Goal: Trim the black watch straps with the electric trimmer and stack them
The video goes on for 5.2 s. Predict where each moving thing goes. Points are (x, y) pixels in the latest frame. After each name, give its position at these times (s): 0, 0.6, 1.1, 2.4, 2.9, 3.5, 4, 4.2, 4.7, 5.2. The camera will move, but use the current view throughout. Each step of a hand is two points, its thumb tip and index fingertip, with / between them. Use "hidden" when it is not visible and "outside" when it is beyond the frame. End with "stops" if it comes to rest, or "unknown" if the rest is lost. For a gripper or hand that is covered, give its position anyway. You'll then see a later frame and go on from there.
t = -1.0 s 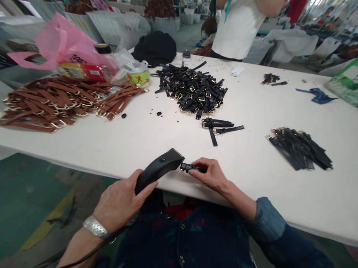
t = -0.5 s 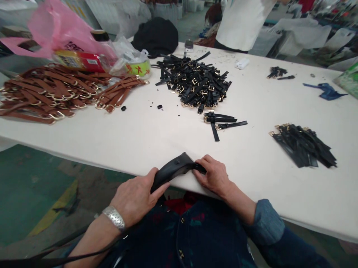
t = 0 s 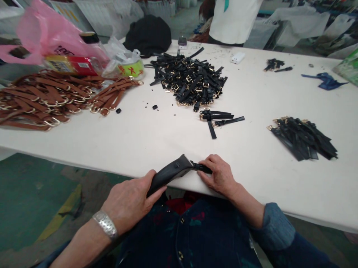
black electric trimmer: (169, 173) (181, 163) (176, 169) (176, 171) (183, 163) (185, 163) (177, 167) (185, 163) (157, 163) (158, 168)
black watch strap with gold buckle: (203, 168) (208, 166) (205, 167) (206, 169) (208, 168) (208, 167) (206, 168) (208, 166) (197, 162) (199, 167)
left hand: (163, 187)/(153, 183) (176, 176)/(166, 171) (170, 182)/(159, 179) (167, 183)/(157, 180) (175, 175)/(166, 169) (179, 174)/(170, 169) (170, 180)/(160, 176) (179, 175)/(170, 169) (153, 176)/(141, 174) (153, 182)/(142, 180)

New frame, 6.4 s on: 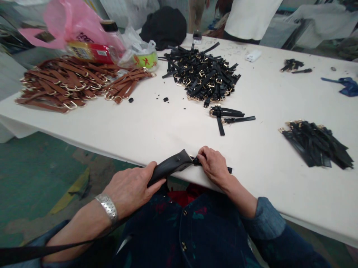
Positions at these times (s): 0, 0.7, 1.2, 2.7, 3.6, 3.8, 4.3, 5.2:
black electric trimmer: (169, 166) (164, 171) (162, 173) (171, 166) (171, 168) (176, 163) (169, 158) (169, 169)
black watch strap with gold buckle: (208, 164) (200, 160) (200, 159) (204, 163) stops
left hand: (163, 179)/(153, 175) (156, 184)/(149, 180) (154, 187)/(148, 183) (167, 179)/(156, 176) (165, 180)/(153, 179) (170, 177)/(159, 175) (165, 171)/(153, 169) (164, 182)/(153, 180)
right hand: (199, 156)/(200, 157) (194, 160)/(196, 160) (190, 160)/(189, 160) (198, 166)/(201, 163) stops

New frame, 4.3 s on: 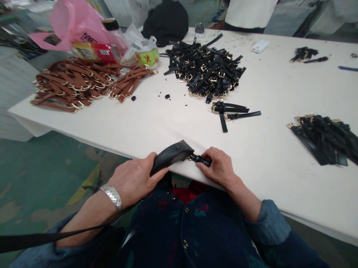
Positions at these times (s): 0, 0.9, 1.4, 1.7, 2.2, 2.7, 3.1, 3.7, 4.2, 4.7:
black electric trimmer: (170, 156) (170, 166) (174, 160) (167, 157) (179, 156) (177, 153) (182, 152) (174, 153) (169, 148) (189, 157)
black watch strap with gold buckle: (204, 161) (204, 161) (204, 161) (204, 160) (209, 157) (209, 158) (210, 157) (209, 158) (207, 157) (222, 166)
left hand: (166, 169)/(155, 166) (165, 179)/(155, 177) (170, 173)/(158, 170) (159, 168)/(152, 161) (167, 164)/(164, 158) (166, 159)/(168, 152) (169, 155)/(169, 149) (158, 156)/(160, 150) (154, 156)/(153, 149) (174, 160)/(174, 155)
right hand: (201, 163)/(204, 161) (200, 163)/(204, 161) (200, 163)/(204, 160) (202, 163)/(203, 160) (204, 161)/(204, 158) (205, 162)/(204, 158) (205, 162)/(204, 158) (205, 161)/(203, 158) (200, 158)/(200, 155) (217, 164)/(213, 156)

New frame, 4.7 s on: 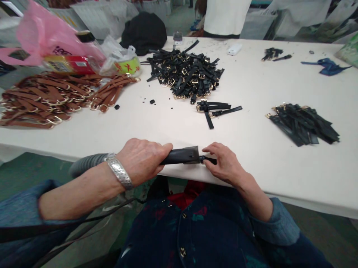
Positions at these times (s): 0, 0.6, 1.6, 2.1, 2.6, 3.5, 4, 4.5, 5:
black electric trimmer: (178, 156) (162, 154) (162, 156) (151, 154) (157, 158) (170, 157) (176, 155) (185, 150) (178, 152)
black watch strap with gold buckle: (210, 160) (200, 156) (196, 156) (294, 112) (298, 121) stops
black watch strap with gold buckle: (227, 111) (227, 111) (227, 111) (227, 111) (224, 115) (203, 153) (208, 154) stops
left hand: (162, 161)/(163, 157) (146, 161)/(146, 156) (145, 164)/(150, 158) (136, 163)/(140, 158) (142, 167)/(145, 161) (153, 167)/(154, 163) (158, 162)/(161, 159) (170, 154)/(171, 151) (162, 158)/(163, 155)
right hand: (207, 160)/(202, 153) (203, 162)/(206, 159) (191, 161)/(194, 161) (285, 115)/(293, 110) (219, 117)/(218, 115) (206, 157)/(202, 153) (205, 158)/(202, 154) (208, 158)/(204, 152) (208, 158)/(204, 156)

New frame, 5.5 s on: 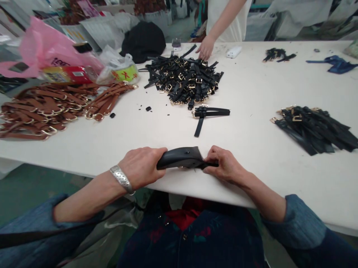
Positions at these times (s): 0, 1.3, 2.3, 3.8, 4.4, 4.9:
black electric trimmer: (180, 158) (181, 164) (151, 180) (157, 178) (164, 169) (158, 170)
black watch strap with gold buckle: (211, 164) (212, 163) (196, 174) (203, 173) (205, 173) (199, 172)
left hand: (161, 167)/(162, 160) (163, 172)/(164, 166) (129, 197)/(133, 188) (137, 191)/(139, 184) (143, 176)/(148, 171) (138, 181)/(143, 175)
right hand: (208, 169)/(206, 167) (209, 168)/(205, 164) (200, 177)/(197, 177) (189, 169)/(189, 171) (189, 164)/(189, 165) (199, 175)/(192, 166)

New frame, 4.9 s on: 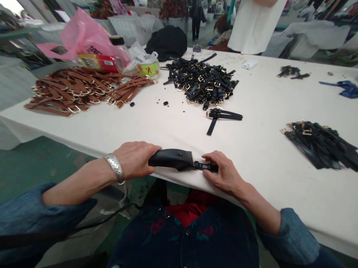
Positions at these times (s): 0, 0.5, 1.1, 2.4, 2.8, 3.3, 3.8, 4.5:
black electric trimmer: (171, 159) (177, 157) (173, 162) (185, 161) (189, 162) (177, 154) (187, 157) (183, 156)
black watch strap with gold buckle: (209, 167) (213, 168) (212, 167) (217, 167) (218, 166) (213, 168) (218, 167) (217, 166)
left hand: (153, 165)/(157, 161) (157, 162)/(159, 158) (153, 165)/(155, 161) (167, 164)/(168, 160) (172, 164)/(173, 159) (159, 161)/(160, 155) (169, 162)/(170, 157) (164, 163)/(165, 156)
right hand: (208, 170)/(203, 160) (209, 171)/(206, 166) (208, 171)/(205, 166) (214, 171)/(209, 156) (214, 171)/(208, 156) (214, 170)/(209, 149) (214, 170)/(209, 150) (213, 171)/(208, 160)

